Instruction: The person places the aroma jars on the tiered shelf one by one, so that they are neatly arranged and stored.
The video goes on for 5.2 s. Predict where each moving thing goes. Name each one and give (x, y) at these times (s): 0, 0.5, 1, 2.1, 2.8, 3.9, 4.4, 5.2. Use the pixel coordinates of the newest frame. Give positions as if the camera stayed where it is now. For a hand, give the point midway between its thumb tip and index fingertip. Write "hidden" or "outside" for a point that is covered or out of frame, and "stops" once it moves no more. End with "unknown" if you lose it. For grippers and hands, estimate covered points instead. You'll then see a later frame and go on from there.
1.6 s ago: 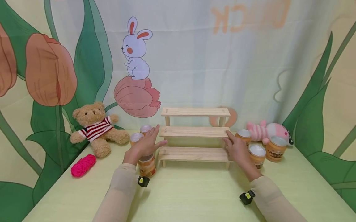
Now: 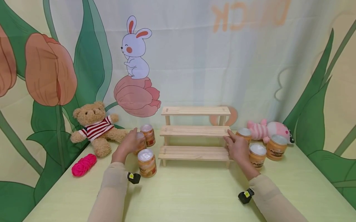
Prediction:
orange aroma jar: (140, 144) (139, 143) (139, 144) (133, 135) (157, 116) (177, 102) stops
left hand: (143, 131) (142, 136) (145, 137) (140, 127) (162, 110) (178, 95) (179, 95) (170, 96)

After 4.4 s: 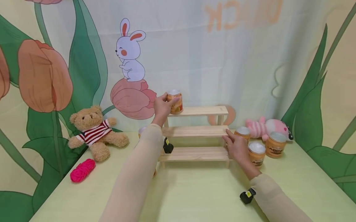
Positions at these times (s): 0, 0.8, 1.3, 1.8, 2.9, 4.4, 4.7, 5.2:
orange aroma jar: (142, 132) (142, 132) (142, 132) (142, 132) (145, 137) (141, 139) (140, 137) (143, 133)
left hand: (175, 96) (167, 97) (150, 111) (142, 123) (148, 130) (145, 130) (144, 129) (147, 125)

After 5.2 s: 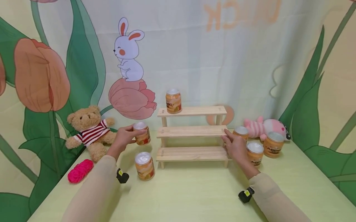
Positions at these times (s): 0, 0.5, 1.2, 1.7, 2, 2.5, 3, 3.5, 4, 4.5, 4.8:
orange aroma jar: (142, 133) (144, 128) (158, 125) (176, 119) (188, 117) (202, 110) (203, 105) (203, 102) stops
left hand: (146, 125) (148, 121) (161, 119) (178, 112) (190, 110) (204, 103) (205, 99) (204, 98) (202, 97) (201, 98) (200, 101)

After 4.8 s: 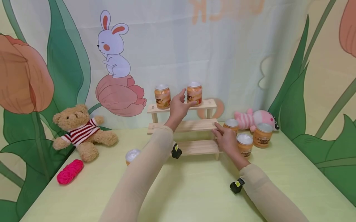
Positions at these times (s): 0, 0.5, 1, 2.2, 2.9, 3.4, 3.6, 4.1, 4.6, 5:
orange aroma jar: (132, 158) (132, 158) (132, 158) (135, 165) (134, 165) (130, 156) (133, 153) (143, 139) (148, 132) (153, 126)
left hand: (190, 96) (171, 102) (136, 125) (140, 155) (140, 154) (136, 147) (137, 144) (145, 130) (149, 122) (155, 117)

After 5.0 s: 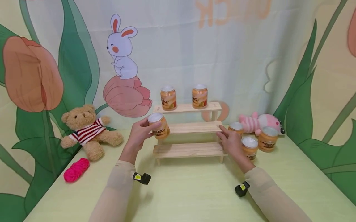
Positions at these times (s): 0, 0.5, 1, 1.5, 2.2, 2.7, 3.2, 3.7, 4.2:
orange aroma jar: (159, 126) (163, 123) (166, 120) stops
left hand: (160, 118) (166, 115) (168, 113) (168, 112) (167, 112) (164, 112) (156, 116) (158, 122) (161, 124)

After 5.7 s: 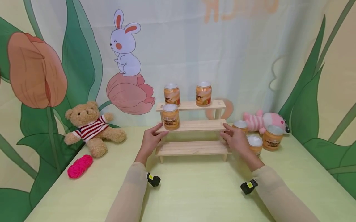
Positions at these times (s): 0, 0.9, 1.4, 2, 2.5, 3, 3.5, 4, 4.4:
orange aroma jar: (273, 138) (273, 138) (273, 138) (273, 138) (272, 138) (271, 138) (271, 138) (273, 138) (275, 130)
right hand: (219, 126) (237, 126) (255, 121) (261, 123) (265, 124) (263, 128) (265, 129) (266, 128) (268, 121)

